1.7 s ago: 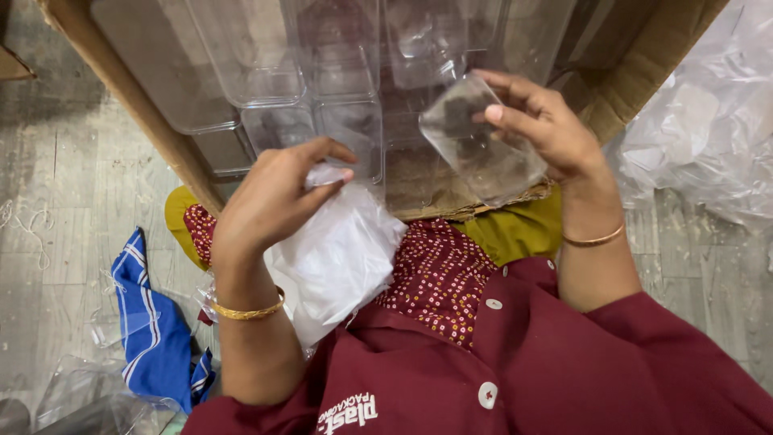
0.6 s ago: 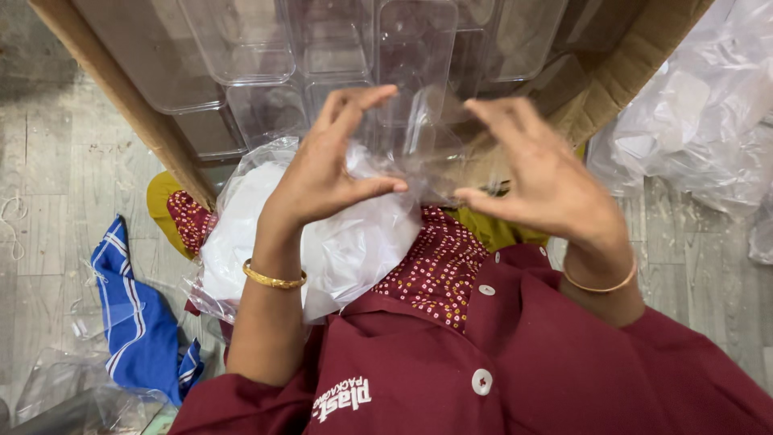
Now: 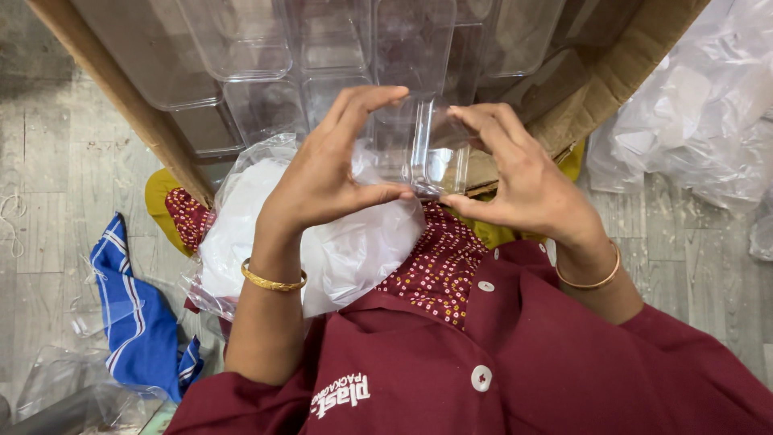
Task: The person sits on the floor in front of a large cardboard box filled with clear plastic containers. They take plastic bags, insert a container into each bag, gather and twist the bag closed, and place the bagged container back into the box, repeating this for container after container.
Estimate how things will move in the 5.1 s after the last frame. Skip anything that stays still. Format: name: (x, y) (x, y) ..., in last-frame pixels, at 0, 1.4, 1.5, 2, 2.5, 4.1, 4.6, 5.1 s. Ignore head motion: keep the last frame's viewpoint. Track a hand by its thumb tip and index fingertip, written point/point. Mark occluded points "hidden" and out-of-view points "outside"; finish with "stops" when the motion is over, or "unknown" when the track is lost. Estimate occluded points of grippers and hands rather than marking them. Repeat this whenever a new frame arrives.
clear plastic container: (420, 145) (442, 145) (440, 144) (436, 144) (432, 154) (521, 37) hidden hidden
bunch of white plastic bags: (362, 232) (385, 229) (385, 232) (387, 237) (385, 239) (383, 173) (397, 163) (399, 167)
left hand: (412, 200)/(402, 91) (445, 199)/(418, 80) (444, 192)/(418, 84) (449, 196)/(427, 85) (445, 208)/(440, 105) (349, 57)/(344, 38) (370, 36)/(387, 59) (369, 31)/(390, 60)
right hand: (448, 201)/(452, 109) (457, 205)/(457, 113) (456, 206)/(457, 114) (452, 207)/(459, 105) (454, 207)/(464, 101) (481, 103)/(590, 22) unknown

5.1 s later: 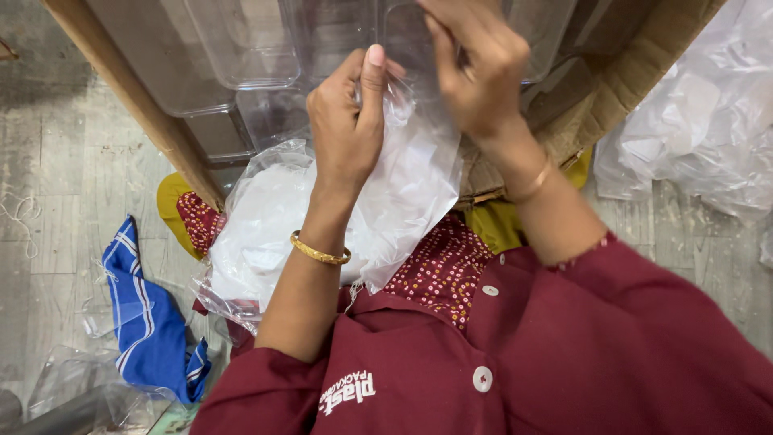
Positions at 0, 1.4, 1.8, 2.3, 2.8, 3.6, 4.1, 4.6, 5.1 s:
clear plastic container: hidden hidden (466, 65) (476, 92) (719, 116) hidden hidden hidden hidden
clear plastic container: hidden hidden hidden hidden (417, 40) (417, 40) (417, 40) (422, 48) (450, 145)
bunch of white plastic bags: (405, 175) (397, 131) (394, 183) (381, 187) (416, 182) (430, 192) (425, 200) (355, 161) (394, 245)
translucent plastic bag: hidden (563, 48) (498, 124) (478, 130) (722, 113) hidden hidden hidden hidden
translucent plastic bag: hidden hidden hidden hidden hidden hidden (438, 145) (412, 107) (438, 187)
left hand: (377, 46)/(397, 73) outside (387, 12)/(414, 7) (421, 42)/(421, 25) (437, 69)/(436, 48) (453, 101)/(453, 95) (393, 78)/(399, 114) (368, 33)/outside (407, 92)/(422, 88)

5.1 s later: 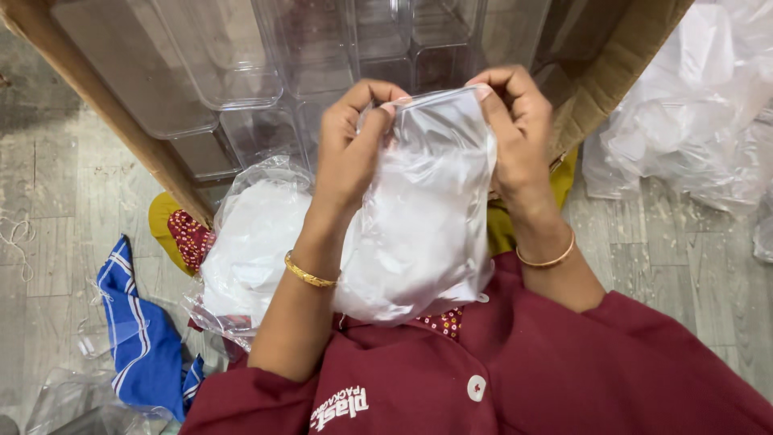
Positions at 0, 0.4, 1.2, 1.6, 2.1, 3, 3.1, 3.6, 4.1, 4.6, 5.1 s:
clear plastic container: (437, 151) (486, 149) hidden hidden hidden hidden hidden hidden hidden hidden hidden
clear plastic container: hidden hidden hidden hidden hidden (443, 169) (455, 158) (465, 139) (462, 117) (666, 113) hidden
bunch of white plastic bags: (386, 254) (387, 219) (408, 202) (405, 208) (391, 239) (391, 247) (398, 236) (407, 191) (409, 187) (442, 202) (420, 201)
translucent plastic bag: (429, 193) (493, 167) (728, 45) hidden hidden hidden hidden hidden hidden hidden hidden
translucent plastic bag: hidden hidden hidden hidden (405, 210) (428, 206) (441, 201) (451, 174) (466, 149) (668, 113) hidden
left hand: (392, 100)/(408, 96) (400, 91)/(405, 80) (404, 106)/(420, 115) (405, 118)/(415, 117) (374, 147)/(372, 177) (411, 149)/(410, 128) (421, 134)/(418, 108) (429, 96)/(432, 87) (421, 80)/(418, 77) (460, 113)/(461, 104) (388, 98)/(415, 101)
right hand: (479, 90)/(473, 85) (465, 97)/(459, 85) outside (425, 150)/(425, 131) (449, 167)/(442, 177) (492, 151)/(488, 137) (512, 140)/(506, 128) (519, 107)/(511, 103) (494, 78)/(485, 77) (732, 115)/(699, 85) (664, 57)/(697, 29)

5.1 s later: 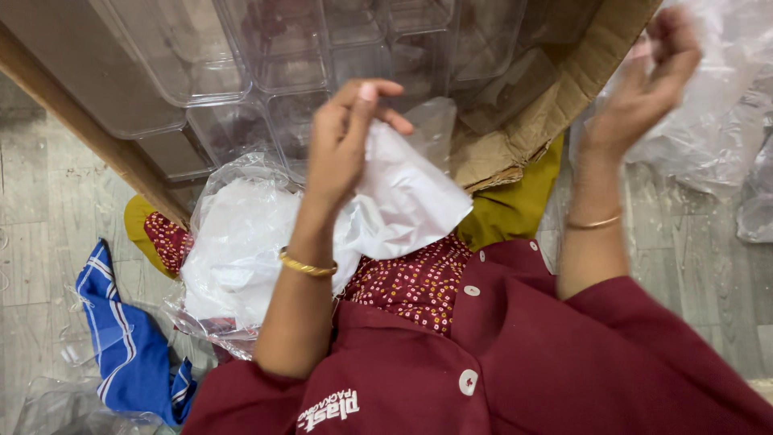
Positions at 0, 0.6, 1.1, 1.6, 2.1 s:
clear plastic container: (507, 92) (519, 74) (485, 120) (580, 26) (487, 54)
bunch of white plastic bags: (405, 193) (280, 226) (290, 226) (342, 180) (356, 177)
left hand: (367, 87)/(397, 89) (172, 128)/(205, 125) (201, 105)/(241, 100) (306, 71)/(308, 46) (314, 65)/(352, 78)
right hand: (651, 37)/(683, 7) (484, 86)/(564, 44) (450, 140)/(499, 86) (550, 18)/outside (534, 4)/outside

